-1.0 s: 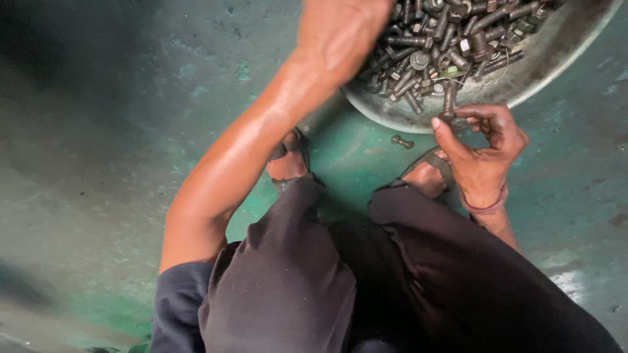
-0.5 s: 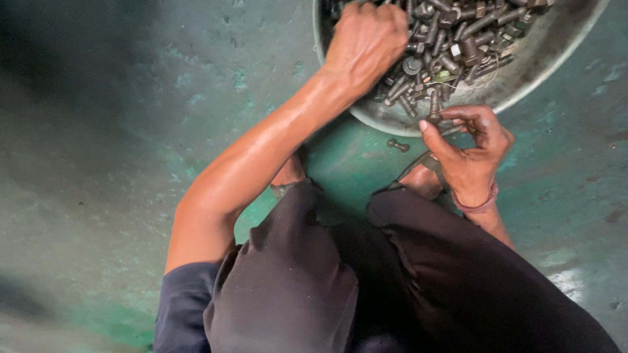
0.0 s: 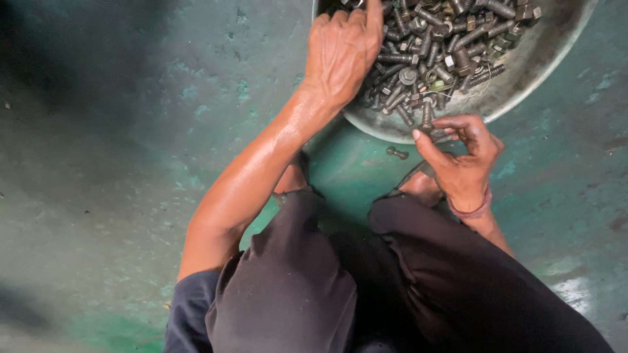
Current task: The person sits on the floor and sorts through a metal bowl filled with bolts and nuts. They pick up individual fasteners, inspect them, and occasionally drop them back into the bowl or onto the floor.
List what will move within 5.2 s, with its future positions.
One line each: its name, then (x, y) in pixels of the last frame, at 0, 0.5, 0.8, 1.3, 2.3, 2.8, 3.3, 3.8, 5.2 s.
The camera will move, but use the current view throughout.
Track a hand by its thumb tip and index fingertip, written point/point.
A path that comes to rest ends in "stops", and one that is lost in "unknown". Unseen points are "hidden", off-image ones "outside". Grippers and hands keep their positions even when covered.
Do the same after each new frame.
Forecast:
dark steel hex bolt: (427, 117) (426, 119) (425, 121) (424, 120) (425, 120) (422, 120) (413, 65) hidden hidden
threaded steel hex bolt: hidden hidden hidden hidden (405, 47) (401, 59) (385, 99) (391, 114) (387, 144)
left hand: (366, 31)/(370, 4) (390, 48)/(385, 52) (370, 45)/(368, 34) (403, 30)/(404, 10) (405, 32)/(408, 26) (402, 46)/(412, 42) (388, 83)/(402, 79) (393, 98)/(399, 87) (382, 147)/(384, 133)
right hand: (419, 132)/(439, 123) (417, 136)/(437, 128) (416, 136)/(437, 128) (416, 135)/(436, 126) (416, 136)/(437, 126) (415, 135)/(435, 125) (410, 94)/(423, 70) (393, 124)/(408, 103) (400, 133)/(409, 119)

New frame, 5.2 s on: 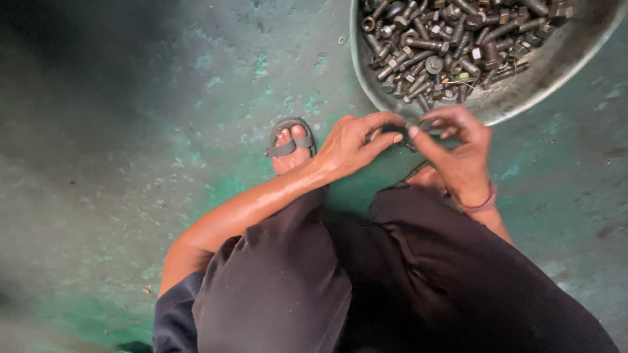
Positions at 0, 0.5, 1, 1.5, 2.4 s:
slim steel bolt: hidden hidden hidden (416, 27) (403, 57)
left hand: (395, 139)/(398, 125) (393, 136)/(395, 127) (390, 135)/(392, 127) (389, 131)/(390, 125) (389, 125)/(391, 118)
right hand: (415, 127)/(426, 114) (399, 32)/(405, 21) (377, 23)/outside (412, 34)/(422, 19) (426, 45)/(423, 43)

